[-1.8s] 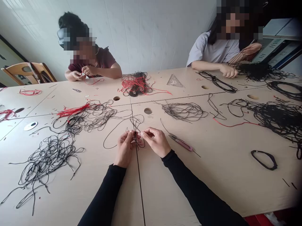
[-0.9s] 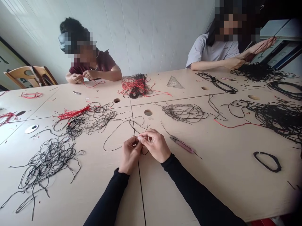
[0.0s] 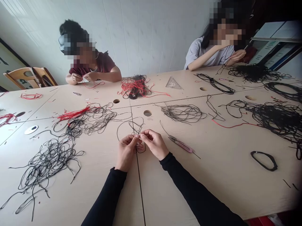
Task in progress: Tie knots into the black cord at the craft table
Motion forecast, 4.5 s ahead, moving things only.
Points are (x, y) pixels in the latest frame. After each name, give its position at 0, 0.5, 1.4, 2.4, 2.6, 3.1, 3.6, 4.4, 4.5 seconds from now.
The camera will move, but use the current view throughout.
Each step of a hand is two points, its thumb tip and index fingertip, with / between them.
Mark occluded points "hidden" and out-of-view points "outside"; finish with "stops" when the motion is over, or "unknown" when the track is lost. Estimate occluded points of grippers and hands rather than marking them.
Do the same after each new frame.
left hand: (140, 135)/(140, 140) (137, 135)/(136, 141) (135, 133)/(132, 139) (139, 134)/(137, 140) (139, 135)/(138, 138) (141, 135)/(140, 140) (140, 135)/(136, 134) (134, 132)/(133, 135) (132, 132)/(131, 134)
right hand: (141, 135)/(141, 137) (164, 121)/(163, 123) (168, 120)/(174, 117) (142, 133)/(141, 133) (141, 134)/(141, 132) (141, 135)/(140, 136) (141, 134)/(140, 135) (138, 137)/(137, 134) (139, 137)/(138, 137)

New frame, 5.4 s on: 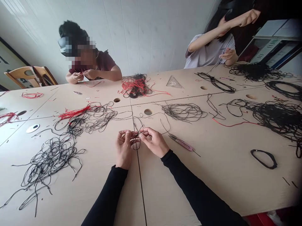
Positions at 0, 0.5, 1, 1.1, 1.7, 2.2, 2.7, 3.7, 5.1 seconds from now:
left hand: (130, 129)/(129, 133) (143, 135)/(141, 134) (141, 134)/(139, 134) (143, 135)/(141, 135) (139, 133)/(138, 135) (138, 132)/(137, 135) (135, 131)/(136, 134) (136, 133)/(134, 137) (143, 135)/(142, 139)

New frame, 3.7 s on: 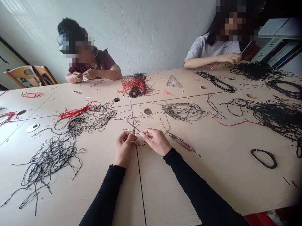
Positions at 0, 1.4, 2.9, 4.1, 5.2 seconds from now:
left hand: (135, 132)/(133, 136) (142, 134)/(142, 138) (143, 134)/(140, 137) (141, 133)/(140, 137) (137, 131)/(139, 136)
right hand: (141, 134)/(140, 136) (143, 134)/(142, 135) (146, 130)/(147, 135) (143, 133)/(143, 133) (142, 136)/(140, 133)

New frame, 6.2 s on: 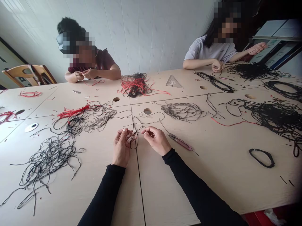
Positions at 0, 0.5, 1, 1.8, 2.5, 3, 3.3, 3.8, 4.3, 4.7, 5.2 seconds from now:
left hand: (128, 128)/(126, 131) (135, 131)/(135, 132) (140, 133)/(138, 134) (137, 131)/(135, 135) (137, 131)/(137, 133) (136, 132)/(135, 136) (136, 131)/(134, 135) (138, 132)/(137, 137) (138, 131)/(138, 137) (137, 131)/(137, 137) (137, 132)/(135, 137)

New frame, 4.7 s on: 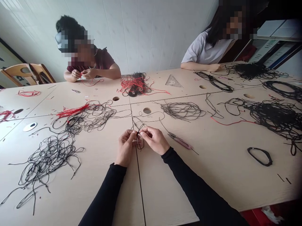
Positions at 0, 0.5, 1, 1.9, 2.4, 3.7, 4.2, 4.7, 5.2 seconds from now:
left hand: (137, 131)/(136, 136) (136, 131)/(135, 136) (138, 131)/(137, 134) (145, 137)/(142, 143) (140, 132)/(140, 134) (137, 131)/(135, 135) stops
right hand: (141, 133)/(140, 135) (141, 133)/(139, 136) (142, 133)/(140, 135) (142, 132)/(143, 137) (144, 126)/(144, 128) (151, 123)/(152, 126) (140, 134)/(139, 133) (140, 134)/(141, 135) (140, 135)/(139, 132)

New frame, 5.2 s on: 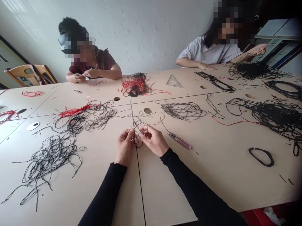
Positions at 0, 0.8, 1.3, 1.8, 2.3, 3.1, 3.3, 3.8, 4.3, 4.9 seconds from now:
left hand: (135, 129)/(134, 134) (139, 130)/(138, 133) (139, 131)/(135, 130) (138, 130)/(137, 132) (131, 128)/(130, 131) (140, 131)/(138, 130) (142, 132)/(139, 132) (140, 131)/(138, 134) stops
right hand: (140, 134)/(139, 132) (142, 130)/(142, 127) (141, 130)/(140, 132) (139, 132)/(138, 130) (143, 129)/(143, 132) (142, 130)/(141, 135) (142, 130)/(142, 135) (141, 131)/(141, 134) (142, 130)/(141, 134) (144, 128)/(143, 131)

